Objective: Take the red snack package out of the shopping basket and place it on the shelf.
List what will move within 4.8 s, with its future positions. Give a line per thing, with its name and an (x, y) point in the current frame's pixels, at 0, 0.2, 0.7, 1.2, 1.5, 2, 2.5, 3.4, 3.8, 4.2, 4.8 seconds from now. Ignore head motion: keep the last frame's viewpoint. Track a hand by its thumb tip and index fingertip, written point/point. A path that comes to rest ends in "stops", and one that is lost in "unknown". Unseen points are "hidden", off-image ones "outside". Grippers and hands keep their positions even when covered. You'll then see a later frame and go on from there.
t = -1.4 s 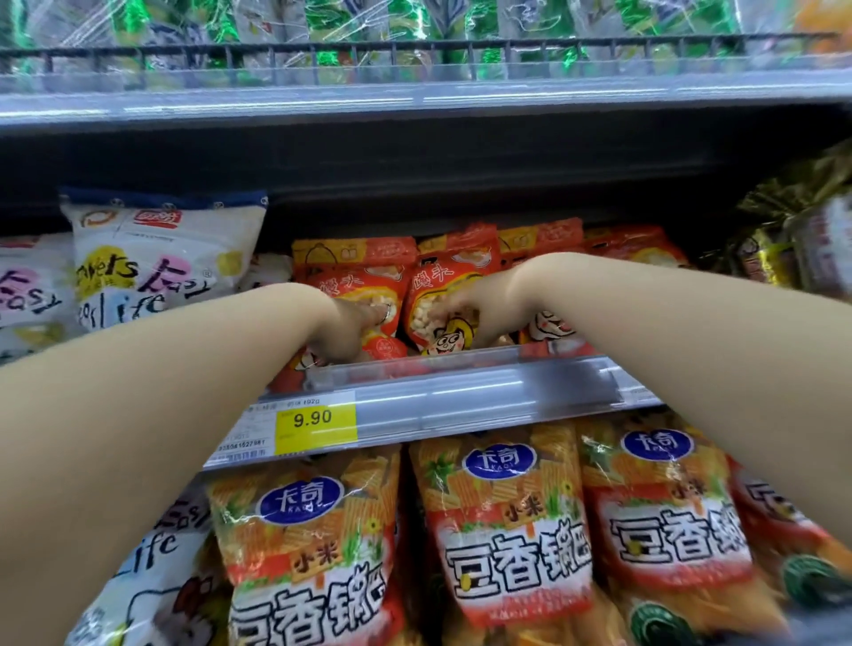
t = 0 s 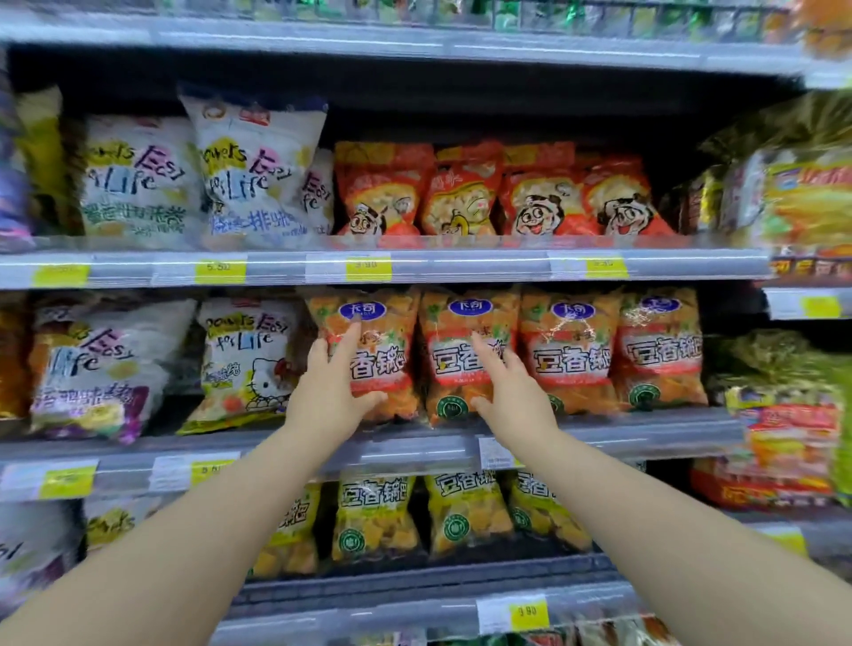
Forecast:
yellow rice crisp bag: (467, 506) (467, 506) (467, 506) (467, 506) (467, 506) (467, 506) (467, 506) (467, 506) (559, 494) (563, 487) (541, 477)
yellow rice crisp bag: (549, 509) (549, 509) (549, 509) (549, 509) (549, 509) (549, 509) (549, 509) (549, 509) (628, 488) (625, 479) (618, 479)
left hand: (388, 390)/(357, 316) (395, 389)/(370, 321) (410, 369)/(373, 322) (597, 407)/(618, 353) (612, 407)/(610, 345) (599, 397)/(596, 335) (595, 402)/(595, 336) (594, 519)/(601, 505) (570, 524)/(538, 460) (579, 532)/(549, 450) (567, 498)/(530, 447)
right hand: (476, 392)/(474, 327) (469, 387)/(473, 327) (491, 388)/(497, 339) (664, 381)/(690, 337) (634, 369)/(670, 314) (642, 373)/(682, 316) (651, 385)/(669, 327) (645, 496)/(642, 486) (610, 514)/(619, 478) (592, 497)/(604, 449) (606, 503)/(611, 455)

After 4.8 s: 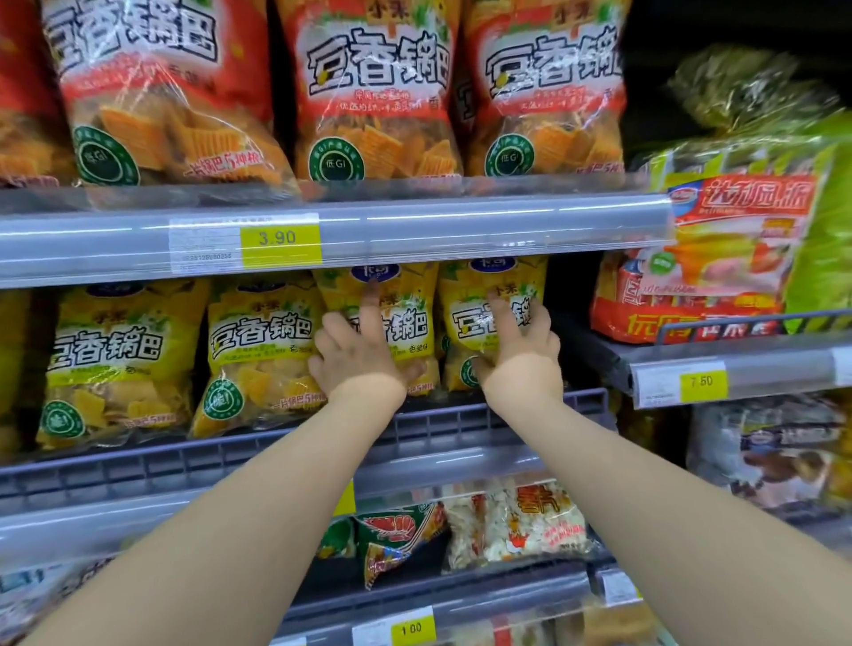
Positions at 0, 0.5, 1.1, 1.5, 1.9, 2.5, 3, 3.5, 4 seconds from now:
yellow rice crisp bag: (11, 373) (11, 373) (11, 373) (11, 373) (11, 373) outside (27, 357) outside outside
yellow rice crisp bag: (122, 357) (122, 357) (118, 353) (123, 349) (133, 344) (97, 355) (143, 347) stops
yellow rice crisp bag: (260, 350) (260, 350) (236, 350) (224, 345) (241, 337) (224, 343) (224, 343) (224, 343) (250, 345)
left hand: (426, 353)/(367, 282) (395, 372)/(345, 297) (172, 405)/(132, 314) (154, 407)/(138, 313) (172, 398)/(151, 313) outside (43, 396)/outside (4, 436)/(26, 372) (72, 434)/(86, 388)
right hand: (479, 357)/(490, 292) (467, 369)/(463, 338) (238, 393)/(284, 304) (257, 378)/(262, 328) (261, 378)/(281, 328) (21, 416)/(49, 368) (56, 403)/(111, 392) (101, 414)/(139, 387) (223, 392)/(255, 375)

